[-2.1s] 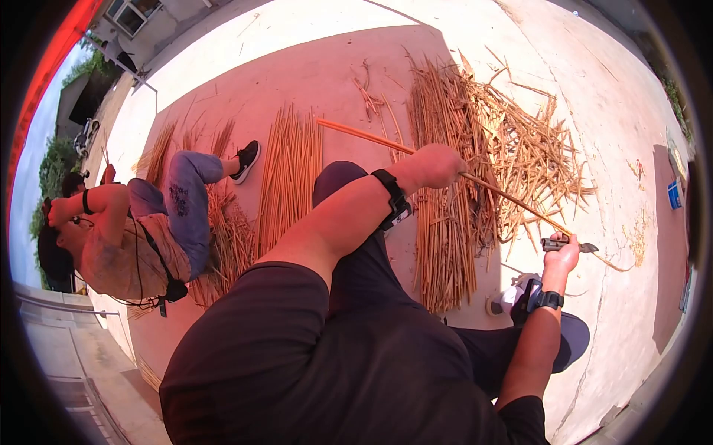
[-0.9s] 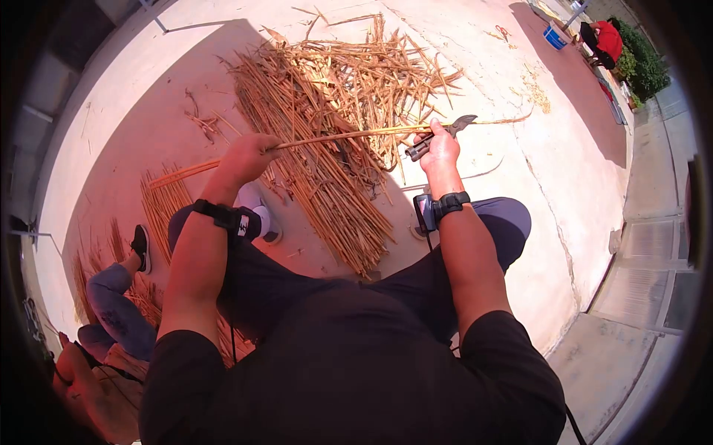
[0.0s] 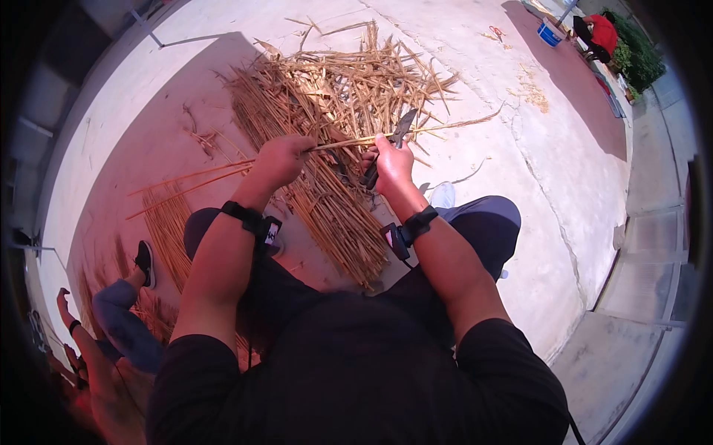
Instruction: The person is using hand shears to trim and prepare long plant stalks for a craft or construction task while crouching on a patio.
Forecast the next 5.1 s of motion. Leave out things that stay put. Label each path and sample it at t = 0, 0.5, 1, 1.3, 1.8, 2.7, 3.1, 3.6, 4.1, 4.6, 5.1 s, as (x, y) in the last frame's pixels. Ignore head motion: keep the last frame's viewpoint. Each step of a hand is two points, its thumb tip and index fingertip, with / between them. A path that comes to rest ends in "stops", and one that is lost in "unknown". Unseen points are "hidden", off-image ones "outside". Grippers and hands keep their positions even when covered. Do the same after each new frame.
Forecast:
dark metal hand shears: (393, 142) (380, 163) (372, 157) (371, 158) (366, 163) (379, 160) (380, 160) (385, 153) (396, 150) (394, 158) (388, 156)
bunch of thin dry stalks: (312, 149) (272, 143) (266, 149) (267, 151) (255, 156) (251, 158) (252, 161) (264, 153) (250, 151) (242, 139) (252, 149)
left hand: (306, 151)/(311, 143) (256, 151)/(259, 143) (249, 158)/(252, 147) (249, 159)/(251, 150) (248, 163)/(249, 154) (260, 156)/(259, 151) (264, 159)/(262, 154) (266, 154)/(264, 148) (262, 151)/(260, 143) (248, 141)/(245, 133) (258, 149)/(257, 140)
right hand: (378, 132)/(383, 136) (367, 159)/(370, 157) (360, 158)/(362, 159) (360, 159)/(362, 159) (354, 176)/(357, 171) (364, 165)/(368, 162) (369, 166)/(372, 163) (376, 156)/(383, 153) (384, 149)/(390, 152) (379, 157)/(381, 160) (371, 155)/(376, 152)

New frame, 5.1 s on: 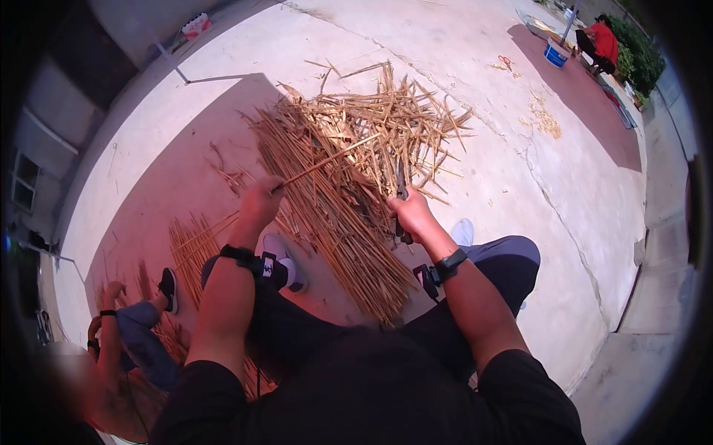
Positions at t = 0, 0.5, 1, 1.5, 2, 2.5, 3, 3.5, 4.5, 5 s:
dark metal hand shears: (402, 194) (397, 188) (396, 190) (398, 190) (394, 196) (392, 196) (392, 196) (393, 195) (380, 197) (394, 187)
bunch of thin dry stalks: (275, 188) (281, 191) (278, 194) (277, 195) (277, 196) (279, 197) (278, 199) (277, 199) (219, 205) (252, 194)
left hand: (281, 188)/(280, 180) (288, 193)/(289, 184) (286, 196)/(285, 188) (285, 196)/(285, 187) (286, 198)/(286, 191) (287, 199)/(287, 192) (287, 200)/(287, 193) (287, 200)/(287, 193) (244, 195)/(241, 191) (267, 194)/(261, 194)
right hand: (386, 193)/(391, 191) (386, 192)/(394, 189) (386, 195)/(394, 191) (389, 194)/(396, 194) (383, 199)/(390, 200) (381, 199)/(388, 199) (382, 199)/(389, 199) (383, 195)/(391, 198) (370, 194)/(370, 201) (382, 191)/(385, 193)

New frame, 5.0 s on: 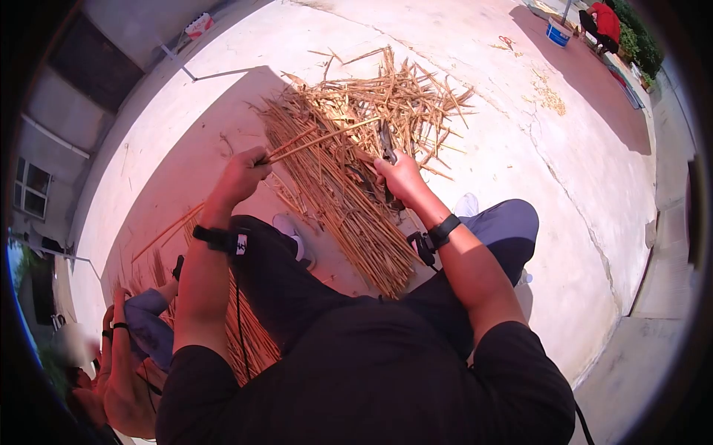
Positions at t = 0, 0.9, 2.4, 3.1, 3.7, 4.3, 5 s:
dark metal hand shears: (389, 156) (391, 155) (401, 181) (406, 192) (405, 196) (400, 195) (379, 185)
bunch of thin dry stalks: (255, 166) (244, 165) (182, 252) (241, 299) hidden hidden hidden
left hand: (269, 165)/(264, 166) (261, 161)/(256, 162) (202, 248)/(203, 247) (258, 296)/(257, 297) (256, 310)/(258, 312) (239, 308)/(241, 308) (251, 163)/(251, 161)
right hand: (376, 159)/(380, 162) (385, 154)/(393, 158) (391, 185)/(396, 188) (397, 198)/(403, 201) (396, 202)/(404, 205) (393, 199)/(403, 201) (379, 198)/(390, 194)

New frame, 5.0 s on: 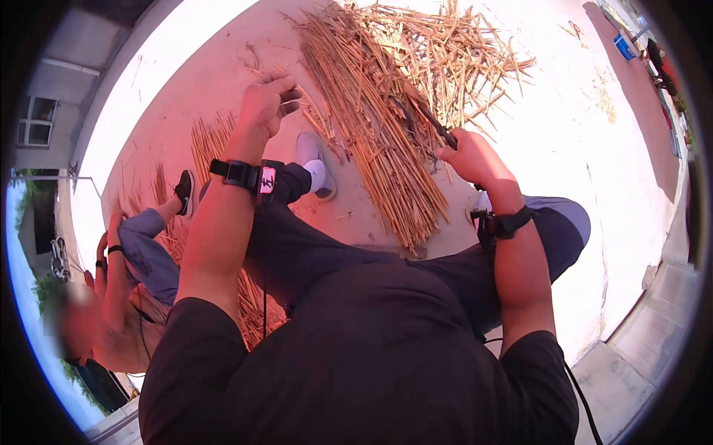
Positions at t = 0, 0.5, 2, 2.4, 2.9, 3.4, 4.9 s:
dark metal hand shears: (444, 135) (452, 148) (447, 145) (453, 141) (453, 139) (445, 141) (450, 145)
left hand: (290, 75)/(289, 73) (357, 157)/(355, 155) (383, 128)/(386, 123) (405, 143)/(406, 131) (395, 141)/(392, 138) (395, 137)/(380, 130) (397, 150)/(390, 150)
right hand: (442, 149)/(453, 147) (461, 163)/(470, 158) (456, 159)/(467, 153) (459, 153)/(471, 145) (460, 154)/(471, 143) (452, 154)/(463, 145) (456, 160)/(467, 151)

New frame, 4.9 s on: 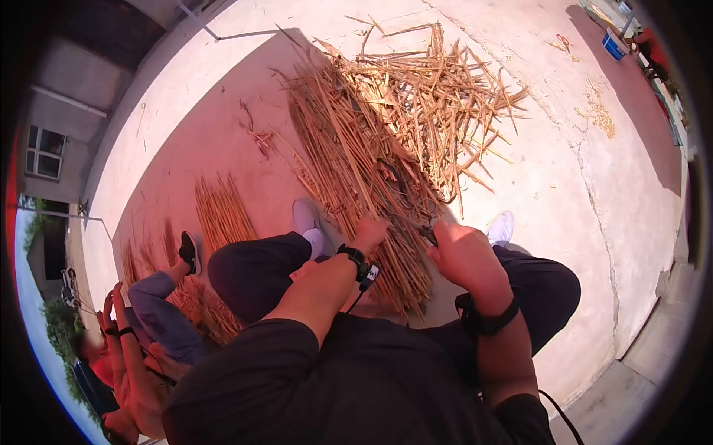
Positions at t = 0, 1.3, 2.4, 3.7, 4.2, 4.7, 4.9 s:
dark metal hand shears: (428, 233) (437, 192) (376, 215) (393, 203) (397, 209) (408, 208) (398, 205)
bunch of three long dry stalks: (356, 172) (336, 135) (362, 178) (360, 206) (237, 153) (232, 163) (245, 162)
left hand: (386, 220)/(380, 220) (359, 220)/(357, 215) (361, 217)/(361, 191) (373, 209)/(379, 202) (234, 136)/(234, 138) (222, 143)/(223, 142) (240, 143)/(240, 144)
right hand: (434, 247)/(446, 237) (429, 206)/(445, 200) (374, 227)/(379, 209) (376, 201)/(374, 197) (382, 218)/(396, 214) (384, 210)/(395, 207) (375, 209)/(386, 204)

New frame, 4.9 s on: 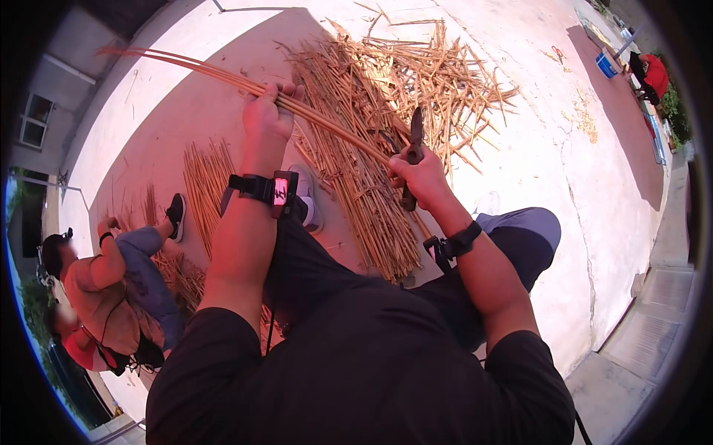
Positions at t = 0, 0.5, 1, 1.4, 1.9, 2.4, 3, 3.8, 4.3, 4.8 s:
dark metal hand shears: (413, 154) (443, 144) (423, 169) (422, 164) (419, 165) (422, 163) (427, 160) (414, 164) (420, 159) (420, 159)
bunch of three long dry stalks: (274, 97) (291, 91) (279, 82) (289, 85) (292, 87) (296, 88) (283, 92) (285, 95) (291, 97) (292, 97)
left hand: (269, 82)/(269, 82) (306, 82)/(310, 79) (307, 73)/(303, 67) (312, 76)/(309, 72) (315, 82)/(312, 76) (318, 86)/(315, 79) (304, 90)/(297, 81) (294, 74)/(294, 80) (303, 85)/(301, 80) (304, 89)/(303, 85)
right hand: (393, 155)/(401, 153) (426, 141)/(433, 139) (409, 163)/(411, 166) (408, 158)/(410, 160) (406, 161)/(409, 166) (411, 154)/(413, 159) (415, 151)/(415, 156) (401, 157)/(404, 156) (407, 151)/(409, 148) (408, 151)/(411, 147)

